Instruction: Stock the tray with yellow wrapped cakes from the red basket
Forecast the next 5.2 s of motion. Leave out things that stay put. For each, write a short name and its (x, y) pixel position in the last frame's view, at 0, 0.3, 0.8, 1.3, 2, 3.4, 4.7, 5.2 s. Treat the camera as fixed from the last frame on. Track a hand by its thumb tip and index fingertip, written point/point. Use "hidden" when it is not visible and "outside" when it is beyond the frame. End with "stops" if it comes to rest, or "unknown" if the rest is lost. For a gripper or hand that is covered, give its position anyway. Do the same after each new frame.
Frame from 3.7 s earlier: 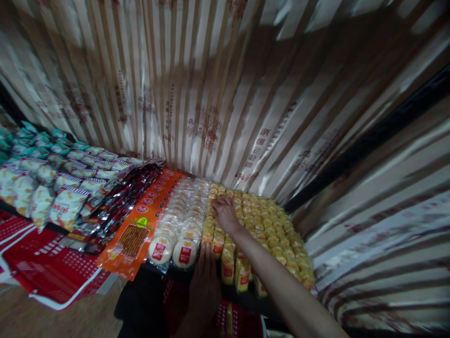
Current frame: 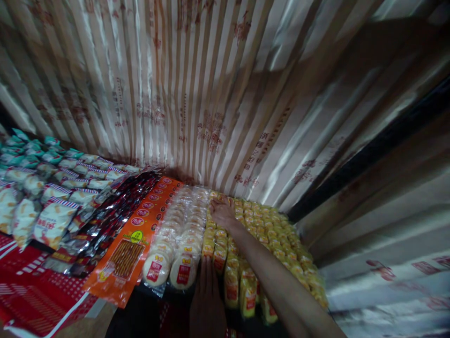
left hand: (225, 296)/(220, 279) (217, 292)/(215, 268) unknown
right hand: (212, 205)/(209, 204) (219, 211)/(216, 203) (217, 319)/(210, 288) outside/(226, 318) (250, 291)/(238, 271) unknown

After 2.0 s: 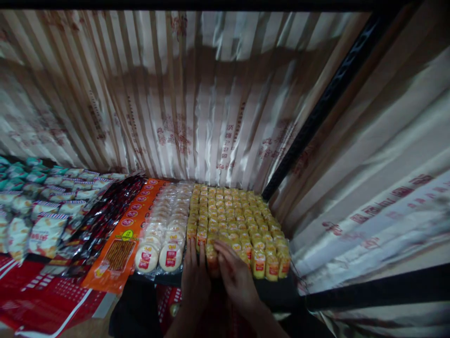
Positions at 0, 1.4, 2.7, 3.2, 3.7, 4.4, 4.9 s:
left hand: (203, 265)/(203, 244) (202, 262)/(202, 240) (204, 262)/(201, 240) (199, 264)/(200, 242) (196, 265)/(200, 244) (210, 293)/(218, 274) (208, 282)/(217, 262)

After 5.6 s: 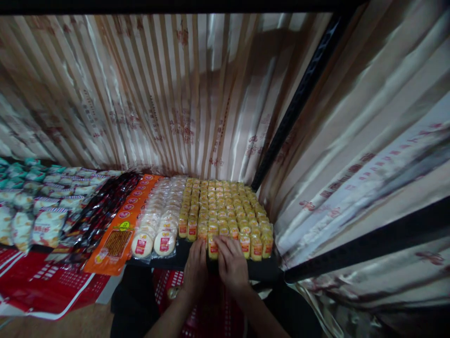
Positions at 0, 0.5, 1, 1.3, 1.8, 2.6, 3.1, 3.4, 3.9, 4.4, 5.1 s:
left hand: (200, 259)/(205, 243) (199, 259)/(205, 241) (200, 258)/(206, 240) (199, 257)/(206, 240) (198, 259)/(206, 240) (207, 258)/(212, 243) (214, 259)/(211, 248) (212, 257)/(211, 245) (203, 258)/(207, 240) stops
right hand: (221, 251)/(213, 237) (208, 215)/(202, 213) (211, 211)/(204, 207) (211, 208)/(205, 202) (212, 204)/(206, 201) (210, 196)/(205, 193) (211, 193)/(205, 190) (210, 192)/(205, 188) (211, 187)/(207, 184) unknown

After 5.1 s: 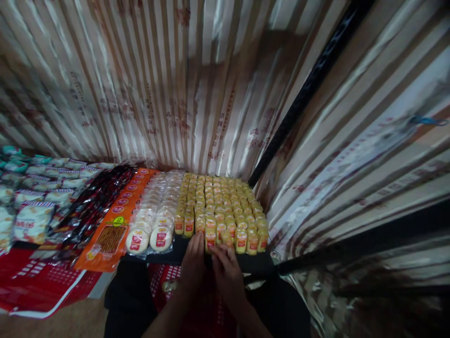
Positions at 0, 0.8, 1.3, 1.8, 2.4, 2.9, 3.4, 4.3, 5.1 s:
yellow wrapped cake: (210, 240) (209, 243) (193, 243) (180, 231) (179, 229) (178, 228) (178, 227) (178, 232) (178, 232)
left hand: (200, 253)/(204, 236) (200, 251)/(206, 238) (188, 254)/(189, 241) (176, 241)/(176, 230) (177, 244)/(180, 234) (179, 242)/(181, 230) (180, 242)/(183, 233) (202, 248)/(210, 237) (214, 244)/(218, 237)
right hand: (218, 255)/(210, 247) (218, 260)/(210, 248) (206, 263)/(197, 248) (190, 247)/(183, 233) (187, 249)/(183, 235) (188, 249)/(182, 235) (216, 264)/(208, 251) (230, 255)/(223, 242) (216, 201)/(212, 199)

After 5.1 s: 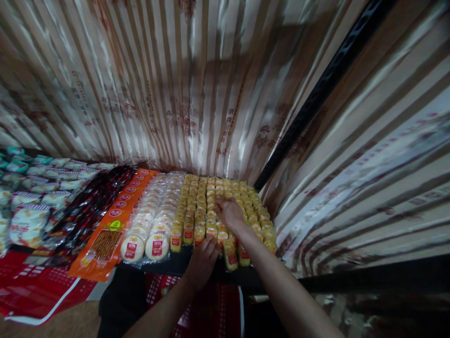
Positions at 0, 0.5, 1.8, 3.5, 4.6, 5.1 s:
right hand: (218, 206)/(214, 204) (215, 204)/(212, 203) (217, 198)/(211, 197) (213, 192)/(211, 192) unknown

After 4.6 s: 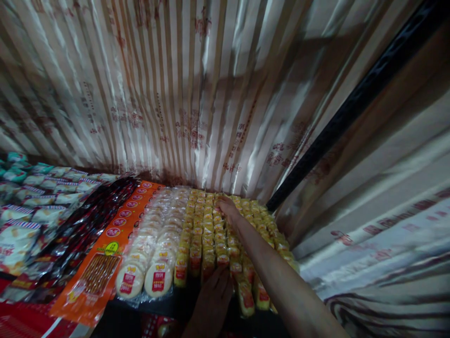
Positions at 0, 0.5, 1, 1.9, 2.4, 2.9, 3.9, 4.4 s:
yellow wrapped cake: (245, 297) (245, 297) (245, 297) (241, 293) (244, 296) (223, 283) (223, 277) (226, 284)
left hand: (228, 289)/(232, 277) (228, 290)/(233, 277) (225, 289)/(231, 277) (226, 294)/(230, 278) (226, 294)/(229, 279) (209, 305)/(217, 290) (215, 305)/(222, 291) (216, 318)/(223, 300)

